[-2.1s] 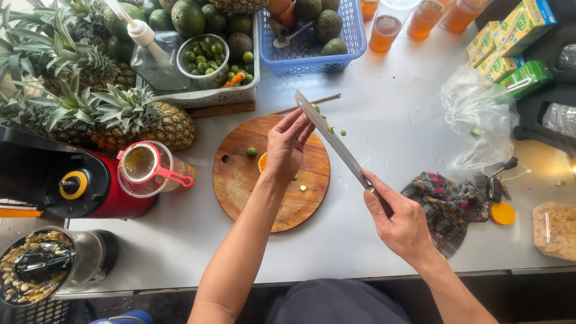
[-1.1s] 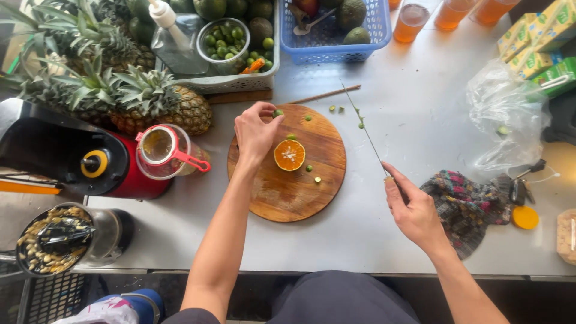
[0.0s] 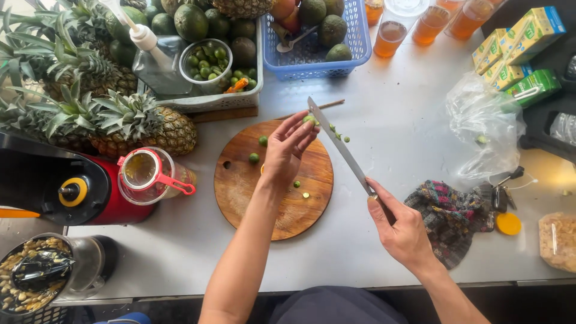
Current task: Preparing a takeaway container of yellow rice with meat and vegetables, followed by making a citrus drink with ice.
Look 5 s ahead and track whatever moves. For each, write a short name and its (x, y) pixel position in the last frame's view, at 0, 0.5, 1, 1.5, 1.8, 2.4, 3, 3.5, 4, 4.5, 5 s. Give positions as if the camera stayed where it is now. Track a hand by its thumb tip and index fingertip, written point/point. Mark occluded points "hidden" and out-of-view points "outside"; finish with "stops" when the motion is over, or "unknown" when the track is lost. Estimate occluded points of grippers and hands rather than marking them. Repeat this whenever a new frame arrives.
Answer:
long knife with wooden handle: (351, 162) (343, 172) (345, 173) (346, 175) (343, 172) (335, 175) (357, 186) stops
clear plastic cup of tea: (392, 34) (392, 34) (392, 34) (392, 34) (392, 34) (392, 34) (392, 30) (357, 110) (292, 212) (220, 201) (232, 193)
clear plastic cup lid: (406, 5) (406, 5) (406, 5) (406, 5) (406, 5) (406, 5) outside (376, 90) (309, 196) (405, 146) (405, 146)
small green lime: (310, 120) hidden hidden hidden hidden (252, 153) (255, 174) stops
left hand: (307, 127)/(306, 113) (308, 137)/(308, 124) (310, 135)/(306, 124) (310, 136)/(306, 126) (312, 138)/(308, 129) (260, 158)/(251, 146) (261, 186)/(246, 165) (347, 177)/(303, 134) (321, 219)/(287, 182) (254, 203)/(215, 184) (241, 252)/(207, 238)
right hand: (370, 203)/(366, 180) (367, 214)/(363, 189) (368, 217)/(364, 197) (371, 221)/(364, 200) (370, 218)/(364, 197) (358, 207)/(359, 185) (378, 26)/outside (354, 118)/(364, 46) (295, 232)/(282, 162) (385, 77)/(414, 45) (419, 29)/outside

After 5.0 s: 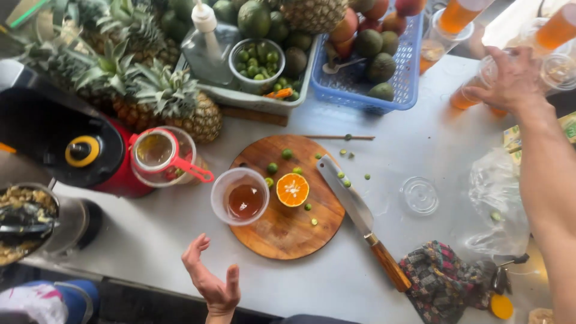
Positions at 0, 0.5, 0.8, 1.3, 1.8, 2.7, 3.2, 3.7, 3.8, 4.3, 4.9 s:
clear plastic cup of tea: (472, 90) (355, 201) (311, 232) (290, 227) (297, 220) stops
clear plastic cup lid: (495, 70) (384, 179) (318, 222) (366, 169) (383, 177) stops
small red-handled strainer: (155, 150) (155, 150) (155, 150) (155, 150) (160, 147) (224, 194) (233, 199) (244, 191) (243, 191) (242, 190) (239, 184)
small green lime: (287, 154) (287, 154) (287, 154) (287, 154) (291, 145) (233, 180) (231, 195) (226, 195) (228, 193) hidden hidden
left hand: (238, 260)/(205, 235) (365, 235)/(333, 184) (320, 247)/(297, 206) (307, 260)/(269, 206) (186, 169)/(183, 179) (221, 252)/(226, 260) (220, 233)/(235, 241) (227, 222)/(241, 230) (225, 221)/(242, 232) (226, 222)/(244, 238) (221, 217)/(237, 236)
right hand: (464, 90)/(488, 48) (348, 212)/(356, 155) (294, 265)/(291, 204) (332, 178)/(353, 149) (290, 152)/(287, 141) (248, 182)/(235, 161) (240, 196)/(242, 186) (236, 194)/(248, 186) (234, 191)/(251, 185) (255, 196)/(281, 197) (273, 168)/(275, 159)

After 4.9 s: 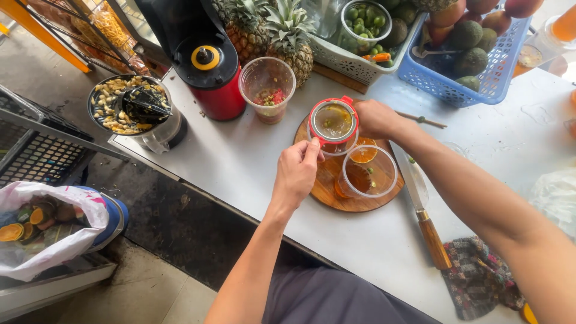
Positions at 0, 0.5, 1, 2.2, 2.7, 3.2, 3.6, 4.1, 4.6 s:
small red-handled strainer: (333, 121) (329, 125) (328, 125) (329, 124) (333, 123) (334, 123) (353, 135) (367, 172) (366, 173)
small green lime: hidden (335, 118) (329, 118) hidden hidden hidden hidden (331, 142) (331, 142)
small green lime: hidden hidden hidden hidden hidden (393, 109) (387, 123) (368, 169) hidden
left hand: (315, 141)/(323, 163) (315, 143)/(321, 164) (314, 144)/(322, 163) (311, 145)/(320, 165) (315, 143)/(321, 166) (317, 141)/(318, 166) (332, 154)/(329, 181) (346, 184)/(346, 207) (346, 184)/(347, 205)
right hand: (348, 126)/(350, 120) (340, 124)/(341, 113) (332, 123)/(341, 118) (354, 105)/(378, 127) (362, 128)/(372, 128) (399, 109)/(390, 103) (386, 139)/(385, 120) (371, 172)/(378, 169) (367, 164)/(391, 173)

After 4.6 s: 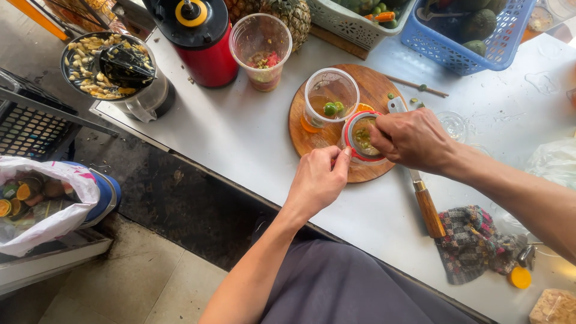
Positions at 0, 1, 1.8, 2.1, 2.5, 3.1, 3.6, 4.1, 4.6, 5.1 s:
clear plastic cup of tea: (360, 144) (360, 144) (360, 144) (360, 144) (360, 144) (360, 144) (360, 144) (360, 144) (369, 144) (421, 182)
small red-handled strainer: (368, 137) (378, 139) (374, 134) (367, 134) (363, 133) (368, 131) (368, 129) (380, 132) (381, 139) (386, 162)
small green lime: (339, 106) hidden (392, 118) (374, 130) hidden hidden hidden hidden hidden hidden
left hand: (346, 151)/(347, 172) (355, 156)/(353, 180) (349, 146)/(347, 171) (343, 143)/(337, 167) (339, 140)/(334, 164) (343, 142)/(339, 163) (342, 143)/(342, 166) (354, 147)/(354, 171) (356, 151)/(353, 173) (351, 156)/(339, 180)
right hand: (369, 130)/(393, 139) (337, 103)/(345, 96) (396, 126)/(390, 104) (374, 138)/(374, 124) (369, 130)/(376, 127) (374, 116)/(393, 137) (395, 134)/(411, 168) (428, 139)/(406, 155) (340, 155)/(375, 122) (389, 180)/(443, 164)

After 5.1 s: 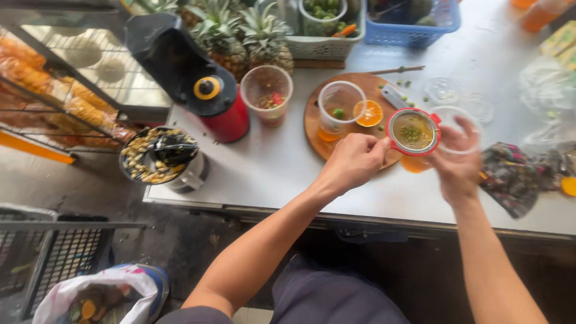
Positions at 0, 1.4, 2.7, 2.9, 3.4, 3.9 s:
clear plastic cup of tea: (443, 140) outside outside outside outside outside
left hand: (383, 139)/(381, 163) outside outside outside outside outside
right hand: (417, 149)/(453, 118) outside outside outside outside outside

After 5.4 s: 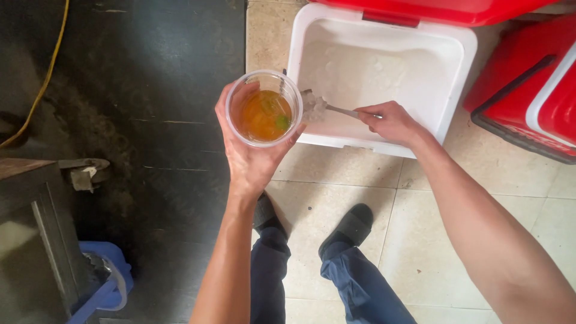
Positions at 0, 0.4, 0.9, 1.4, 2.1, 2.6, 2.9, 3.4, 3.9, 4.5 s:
clear plastic cup of tea: (264, 109) (313, 104) (385, 83) (254, 120) (286, 119) (374, 91) (355, 86) (255, 119) (258, 113) (325, 102)
small green lime: (282, 121) (324, 120) hidden hidden hidden hidden hidden hidden hidden hidden
metal ice ladle: (331, 108) (398, 103) (441, 88) (350, 68) (350, 113) (442, 101) (425, 64) (362, 98) (323, 105) (430, 98)
left hand: (306, 128)/(236, 80) (345, 126)/(296, 75) (410, 104)/(365, 51) (294, 137)/(228, 96) (321, 139)/(265, 93) (399, 115)/(363, 61) (383, 108)/(332, 57) (291, 134)/(229, 91) (293, 133)/(234, 89) (353, 124)/(305, 74)
right hand: (362, 116)/(356, 113) (457, 127)/(447, 116) (469, 173)/(478, 150) (367, 103)/(361, 97) (397, 122)/(385, 119) (510, 165)/(500, 139) (446, 137)/(452, 114) (400, 122)/(383, 113) (350, 114)/(351, 122) (493, 127)/(481, 113)

